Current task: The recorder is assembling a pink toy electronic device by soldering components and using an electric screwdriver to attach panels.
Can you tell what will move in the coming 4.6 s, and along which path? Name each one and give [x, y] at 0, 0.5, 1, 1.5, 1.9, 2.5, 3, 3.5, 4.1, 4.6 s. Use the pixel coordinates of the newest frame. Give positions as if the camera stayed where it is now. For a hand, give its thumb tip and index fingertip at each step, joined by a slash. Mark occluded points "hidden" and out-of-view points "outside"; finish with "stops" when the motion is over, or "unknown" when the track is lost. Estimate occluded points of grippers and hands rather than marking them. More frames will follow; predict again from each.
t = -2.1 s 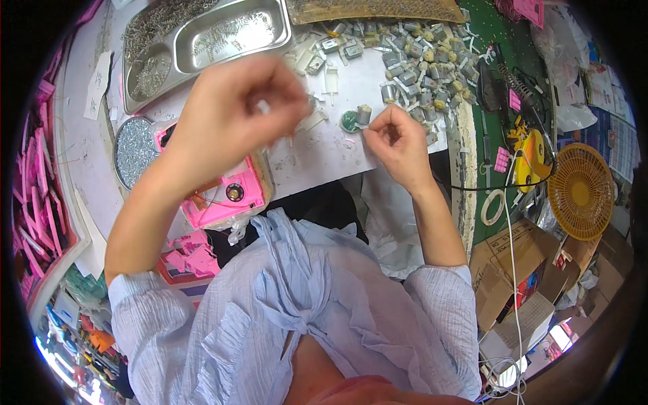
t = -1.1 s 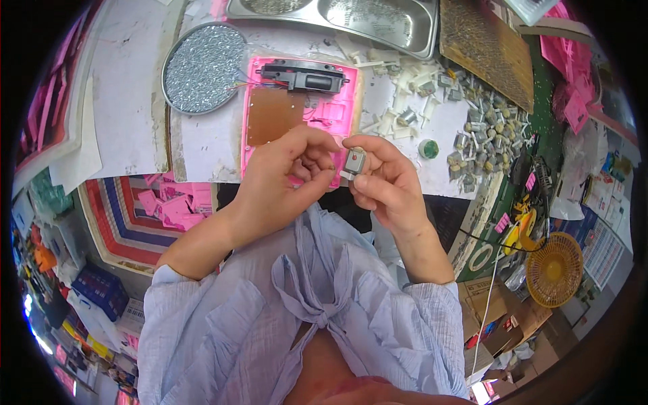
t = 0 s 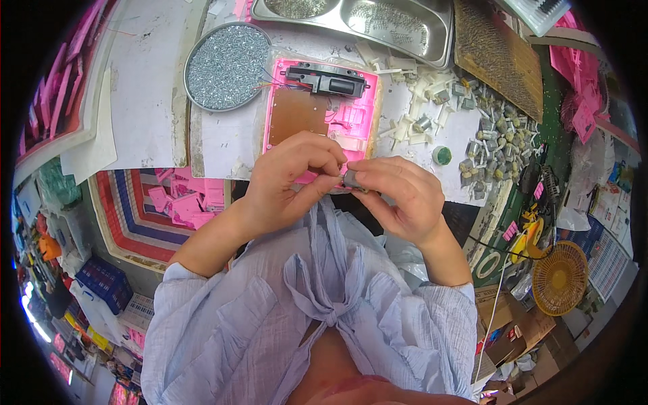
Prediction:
small silver motor with white plastic mount: [352, 179] [350, 142] [366, 114] [357, 115] [357, 115] hidden hidden [357, 116] stops
left hand: [333, 178]/[334, 168] [317, 154]/[320, 139] [331, 170]/[342, 157] [287, 116]/[287, 106] [295, 125]/[297, 118] [284, 121]/[285, 113] [273, 121]/[283, 109] [327, 113]/[340, 96] [323, 103]/[325, 96] [316, 106]/[318, 104]
right hand: [355, 191]/[361, 174] [366, 164]/[362, 147] [366, 125]/[373, 106] [362, 126]/[368, 109] [365, 123]/[364, 106] [289, 89]/[283, 79] [307, 98]/[300, 87] [348, 114]/[347, 104] [385, 110]/[385, 97] [531, 215]/[531, 211]

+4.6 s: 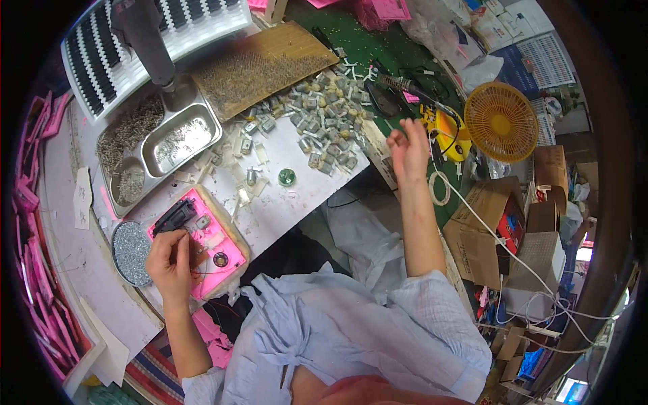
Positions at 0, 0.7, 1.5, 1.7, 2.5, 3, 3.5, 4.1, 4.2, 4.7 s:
black soldering iron: [421, 94] [373, 157] [269, 215] [272, 224] [275, 230] [275, 231] [275, 230] [279, 225] [278, 228] [275, 235]
left hand: [183, 237]/[182, 236] [200, 231]/[194, 227] [203, 231]/[197, 227] stops
right hand: [412, 121]/[414, 117] [383, 159]/[382, 147] [256, 225]/[249, 207] [255, 230]/[245, 216] [263, 233]/[247, 227] [263, 232]/[247, 228] [263, 231]/[248, 226] [265, 227]/[253, 220] [265, 230]/[253, 222] [265, 237]/[250, 229]

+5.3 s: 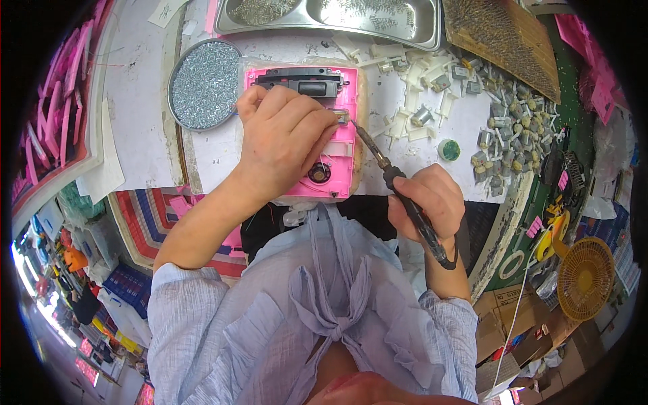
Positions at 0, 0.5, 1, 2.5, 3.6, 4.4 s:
black soldering iron: [406, 199] [403, 199] [412, 198] [359, 82] [409, 147] [373, 170]
left hand: [330, 126]/[330, 119] [331, 125]/[332, 118] [329, 126]/[331, 119] [291, 99]/[294, 92] [294, 110]/[286, 106] [293, 108]/[285, 104]
right hand: [392, 189]/[399, 178] [389, 190]/[397, 177] [398, 190]/[408, 177] [301, 86]/[308, 30] [383, 152]/[403, 119] [356, 163]/[355, 147]

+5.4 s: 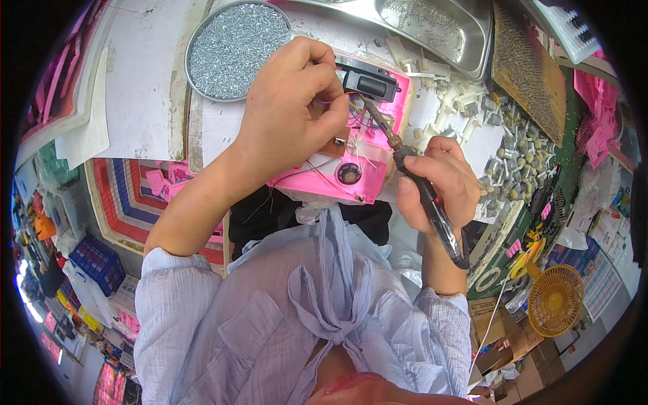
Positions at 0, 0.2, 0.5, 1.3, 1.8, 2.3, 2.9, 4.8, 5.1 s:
black soldering iron: [419, 182] [419, 182] [422, 184] [419, 177] [420, 175] [421, 179] [423, 181] [423, 233] [418, 231]
left hand: [336, 100]/[330, 95] [336, 100]/[330, 95] [337, 99]/[329, 96] [337, 100]/[331, 94] [341, 99]/[330, 96] [338, 99]/[332, 93] [338, 98]/[332, 93] [344, 157]/[345, 152] [342, 158]/[343, 152]
right hand: [398, 171]/[411, 158] [399, 170]/[412, 156] [401, 176]/[415, 161] [398, 167]/[410, 153] [397, 163]/[413, 150] [400, 170]/[413, 155] [402, 170]/[415, 157] [410, 231]/[415, 216] [406, 226]/[409, 214]

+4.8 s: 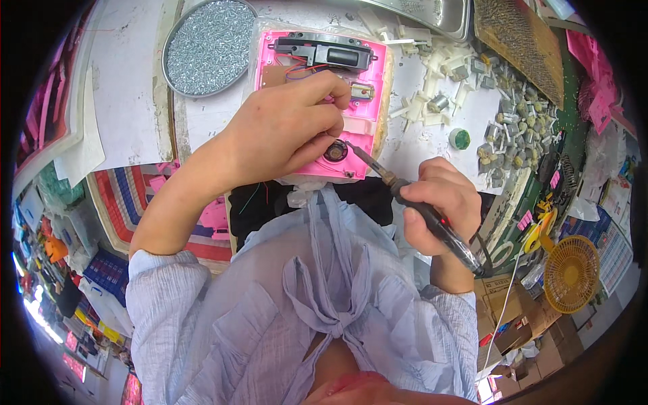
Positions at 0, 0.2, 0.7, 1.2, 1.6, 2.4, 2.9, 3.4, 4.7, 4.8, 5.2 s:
black soldering iron: [419, 206] [415, 204] [415, 201] [432, 200] [418, 195] [414, 193] [427, 199] [425, 198] [435, 200] [436, 199] [468, 203]
left hand: [328, 134]/[327, 129] [327, 136]/[326, 129] [327, 135]/[326, 128] [326, 135]/[324, 128] [326, 134]/[326, 129] [326, 136]/[325, 128] [327, 134]/[326, 127] [331, 140]/[328, 132] [326, 145]/[330, 133] [327, 146]/[330, 133] [311, 153]/[324, 143]
right hand: [406, 204]/[408, 187] [401, 200]/[401, 186] [398, 197]/[400, 179] [413, 198]/[418, 179] [404, 197]/[407, 174] [398, 191]/[402, 171] [412, 199]/[418, 178] [414, 198]/[421, 177] [419, 198]/[426, 176] [422, 199]/[429, 175] [476, 202]/[488, 182]

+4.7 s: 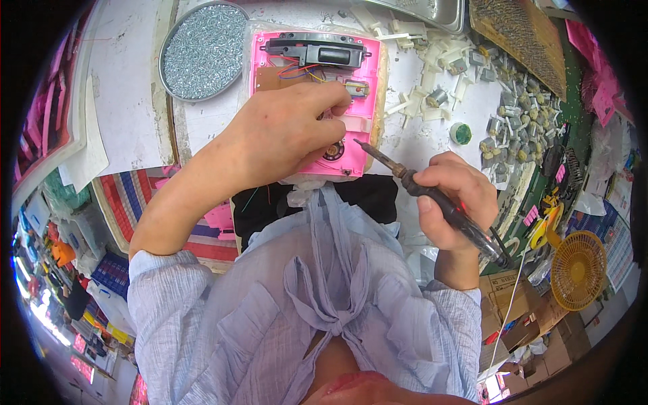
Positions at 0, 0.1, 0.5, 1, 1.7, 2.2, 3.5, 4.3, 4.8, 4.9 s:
black soldering iron: [436, 196] [438, 195] [470, 200] [575, 220] hidden hidden hidden [551, 194] hidden hidden
left hand: [323, 144]/[326, 131] [323, 144]/[326, 132] [308, 152]/[321, 142] [306, 156]/[308, 127] [313, 144]/[335, 109] [331, 125]/[346, 90] [300, 131]/[313, 105] [297, 132]/[308, 114] [314, 122]/[336, 81] [308, 121]/[334, 85]
right hand: [418, 195]/[423, 172] [420, 196]/[427, 172] [477, 199]/[489, 177] [583, 209]/[583, 207] [371, 102]/[383, 99] [368, 91]/[387, 96] unknown

